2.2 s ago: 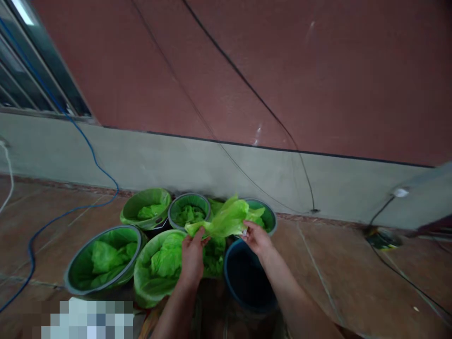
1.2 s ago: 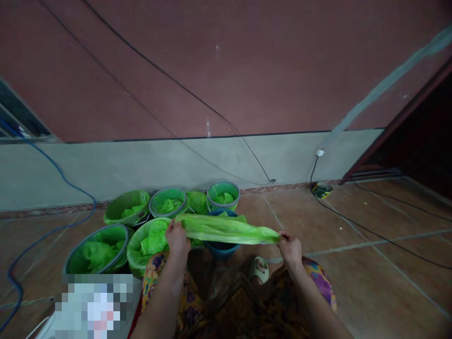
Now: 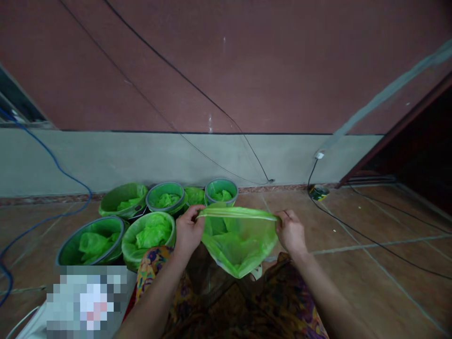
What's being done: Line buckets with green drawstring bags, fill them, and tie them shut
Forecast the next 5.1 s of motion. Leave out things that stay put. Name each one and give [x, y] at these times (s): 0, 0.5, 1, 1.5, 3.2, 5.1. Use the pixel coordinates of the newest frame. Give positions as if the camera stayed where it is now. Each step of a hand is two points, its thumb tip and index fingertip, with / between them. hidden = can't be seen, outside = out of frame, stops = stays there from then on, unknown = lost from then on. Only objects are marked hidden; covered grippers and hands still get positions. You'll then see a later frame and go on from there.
green plastic bag: [238, 241] [229, 214] [253, 197] [236, 218] [233, 225] [157, 300]
left hand: [204, 216]/[206, 209] [176, 220]/[177, 211] [186, 221]/[190, 209] [210, 219]/[216, 213] [183, 211]/[186, 205] [99, 316]/[98, 300]
right hand: [280, 221]/[274, 217] [290, 215]/[285, 212] [304, 234]/[302, 235] [247, 244]/[250, 222] [292, 268]/[275, 264] [202, 252]/[199, 248]

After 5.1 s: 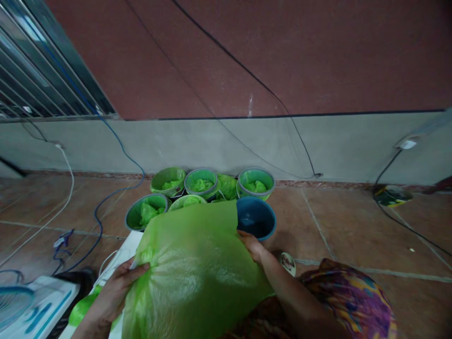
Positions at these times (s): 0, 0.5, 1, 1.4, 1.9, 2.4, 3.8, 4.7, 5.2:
green plastic bag: [196, 271] [213, 263] [223, 245] [237, 234] [230, 230] [217, 253] [214, 250] [250, 214] [256, 218]
left hand: [155, 271]/[153, 258] [164, 255]/[164, 237] [163, 231]/[155, 209] [176, 222]/[172, 204] [161, 217]/[156, 215] [152, 230]/[150, 229] [168, 256]/[167, 255] [252, 219]/[253, 217] [259, 222]/[259, 218]
right hand: [235, 238]/[232, 234] [254, 214]/[251, 212] [281, 207]/[277, 191] [294, 217]/[286, 195] [304, 213]/[299, 212] [279, 215]/[277, 218] [263, 244]/[262, 244] unknown

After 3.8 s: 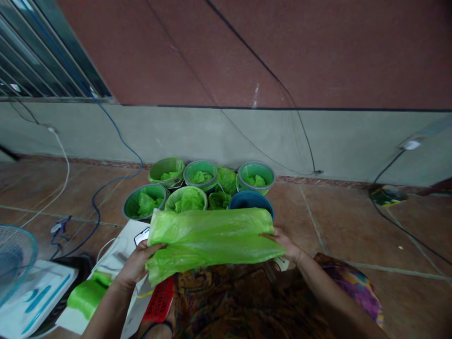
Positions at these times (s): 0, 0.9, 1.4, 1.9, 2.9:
green plastic bag: [212, 241] [249, 207] [255, 212] [265, 213] [261, 219]
left hand: [166, 246]/[165, 244] [251, 212]/[252, 210] [257, 216]/[257, 212] [238, 204]/[241, 204] [231, 202]/[231, 196]

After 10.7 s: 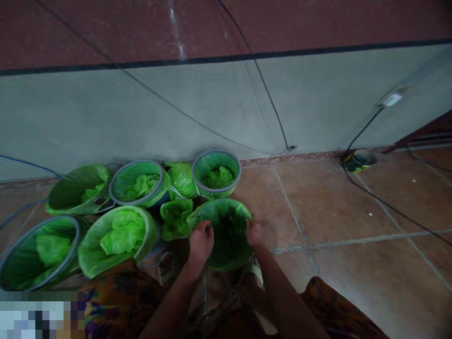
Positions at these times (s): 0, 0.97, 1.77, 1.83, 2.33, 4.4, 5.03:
left hand: [210, 228]/[211, 223] [232, 222]/[228, 219] [224, 226]/[224, 227] [224, 228]/[224, 228] [221, 220]/[220, 220] [203, 209]/[208, 207] [208, 211]/[208, 198]

